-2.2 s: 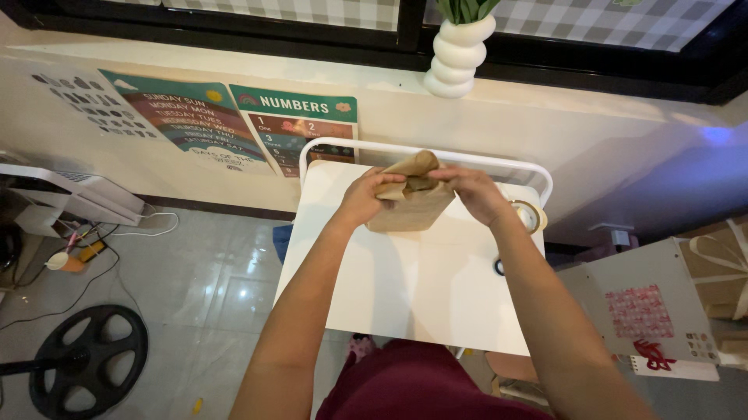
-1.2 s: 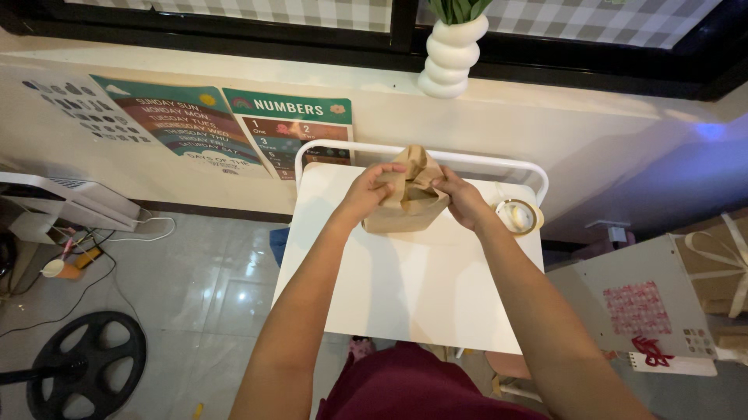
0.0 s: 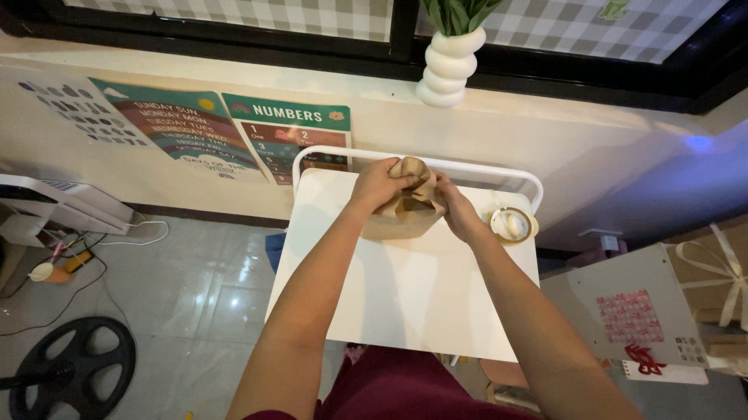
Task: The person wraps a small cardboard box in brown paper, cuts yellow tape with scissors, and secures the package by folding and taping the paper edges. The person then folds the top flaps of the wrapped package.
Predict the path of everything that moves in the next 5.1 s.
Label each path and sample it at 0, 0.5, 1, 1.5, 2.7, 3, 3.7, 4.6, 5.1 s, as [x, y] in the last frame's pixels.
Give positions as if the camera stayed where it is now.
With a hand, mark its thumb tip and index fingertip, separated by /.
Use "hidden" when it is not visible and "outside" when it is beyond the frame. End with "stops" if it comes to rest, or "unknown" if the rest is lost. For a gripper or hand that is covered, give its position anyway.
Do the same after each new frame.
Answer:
left hand: [416, 180]/[409, 171] [417, 173]/[407, 164] [411, 166]/[410, 161] [415, 181]/[414, 169] [427, 189]/[423, 176] [429, 174]/[418, 172] [381, 188]/[379, 178] [386, 190]/[388, 176] [404, 166]/[405, 162]
right hand: [439, 181]/[426, 170] [438, 185]/[429, 173] [422, 191]/[415, 177] [421, 198]/[416, 190] [427, 187]/[420, 182] [423, 188]/[418, 183] [419, 187]/[415, 182] [397, 196]/[402, 190] [396, 195]/[403, 192]

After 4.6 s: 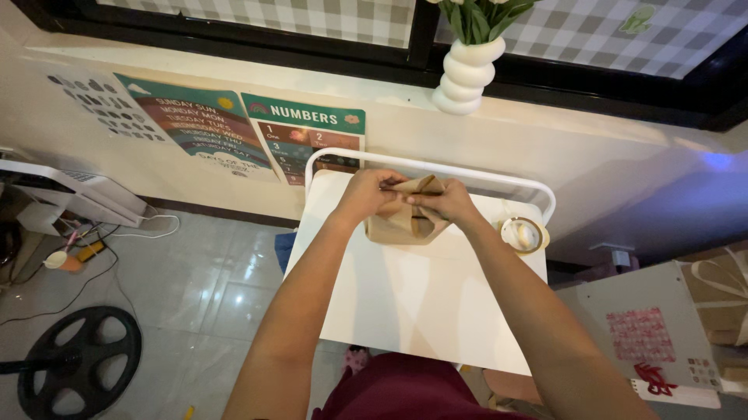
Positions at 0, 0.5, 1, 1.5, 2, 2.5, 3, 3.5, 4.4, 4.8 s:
left hand: [400, 196]/[403, 182] [420, 173]/[421, 169] [380, 229]/[399, 207] [404, 213]/[405, 202] [399, 217]/[405, 204] [400, 215]/[401, 204] [414, 220]/[425, 210] [445, 207]/[426, 216] [424, 202]/[418, 200] [426, 200]/[422, 198]
right hand: [411, 203]/[415, 197] [409, 202]/[416, 199] [409, 199]/[416, 195] [456, 215]/[459, 192] [433, 225]/[423, 208] [448, 222]/[451, 212] [442, 224]/[433, 204] [439, 209]/[452, 180] [444, 183]/[439, 182] [446, 185]/[448, 170]

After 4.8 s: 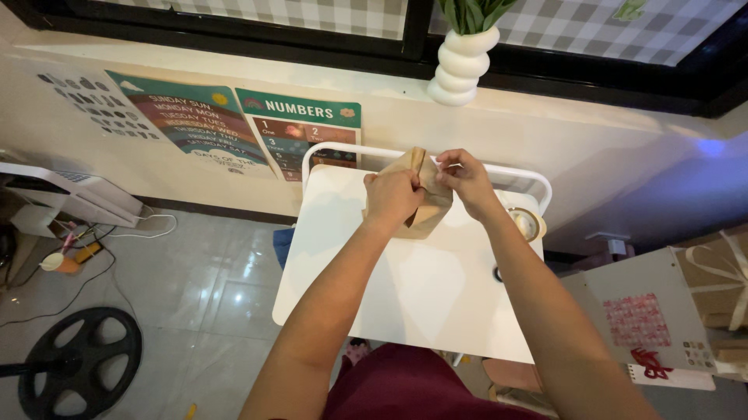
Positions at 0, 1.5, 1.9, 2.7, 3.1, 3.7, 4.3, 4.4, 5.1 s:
left hand: [420, 192]/[416, 190] [422, 182]/[394, 145] [427, 186]/[421, 174] [397, 196]/[390, 164] [391, 227]/[411, 198] [420, 199]/[418, 196] [402, 228]/[379, 171] [404, 220]/[371, 158] [403, 196]/[391, 181]
right hand: [441, 176]/[442, 162] [426, 191]/[422, 184] [428, 189]/[423, 184] [425, 190]/[424, 188] [424, 192]/[423, 184] [427, 195]/[424, 190] [423, 193]/[423, 186] [423, 194]/[421, 186] [426, 211]/[424, 192]

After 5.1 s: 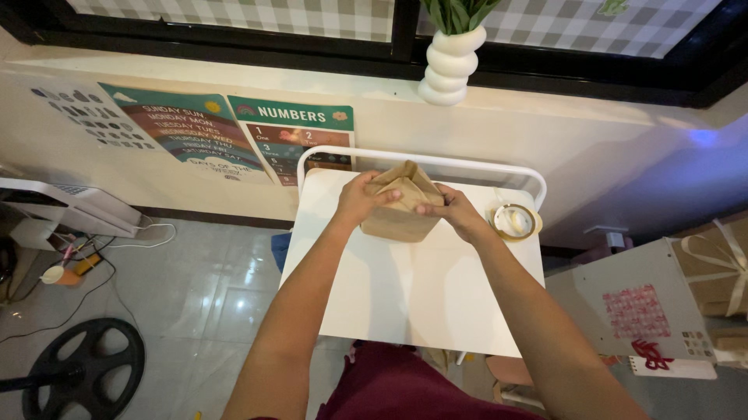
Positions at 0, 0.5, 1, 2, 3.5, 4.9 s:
left hand: [397, 194]/[386, 180] [390, 189]/[392, 180] [383, 192]/[397, 187] [386, 213]/[394, 209] [385, 211]/[394, 190] [394, 186]/[387, 176]
right hand: [421, 209]/[418, 190] [421, 194]/[417, 187] [424, 197]/[412, 186] [417, 215]/[406, 198] [423, 201]/[418, 186] [430, 189]/[418, 179]

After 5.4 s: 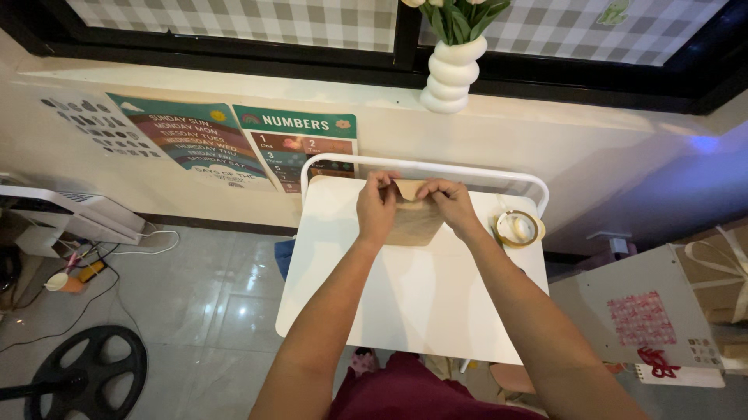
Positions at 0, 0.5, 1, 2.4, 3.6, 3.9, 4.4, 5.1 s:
left hand: [392, 187]/[390, 181] [404, 189]/[400, 193] [410, 192]/[404, 191] [410, 187]/[405, 181] [414, 186]/[407, 177] [413, 187]/[408, 180] [412, 187]/[409, 180] [406, 183]/[408, 175]
right hand: [435, 195]/[423, 198] [436, 197]/[431, 198] [411, 199]/[424, 182] [445, 180]/[437, 174] [425, 190]/[427, 188] [420, 188]/[424, 185] [430, 192]/[428, 181] [422, 187]/[430, 185]

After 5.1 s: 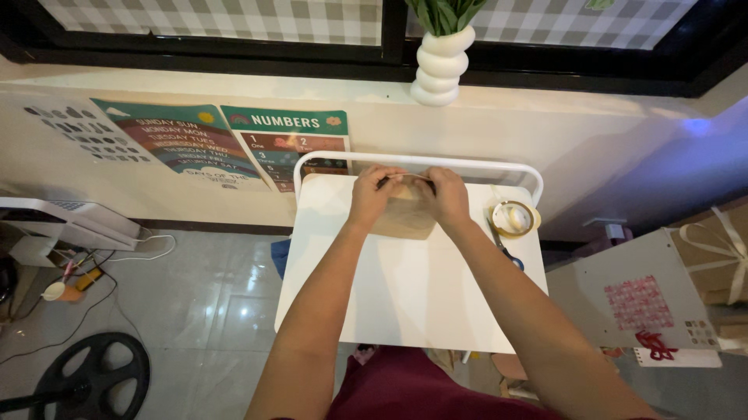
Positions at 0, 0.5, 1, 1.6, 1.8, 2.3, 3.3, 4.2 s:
left hand: [399, 178]/[401, 170] [402, 181]/[398, 161] [407, 207]/[409, 170] [400, 199]/[405, 180] [394, 197]/[399, 178] [393, 195]/[397, 175] [423, 193]/[423, 166] [414, 173]/[424, 160]
right hand: [416, 182]/[423, 180] [420, 178]/[423, 174] [420, 181]/[423, 174] [419, 202]/[417, 185] [419, 198]/[423, 185] [421, 203]/[399, 186] [435, 194]/[440, 187] [486, 254]/[501, 232]

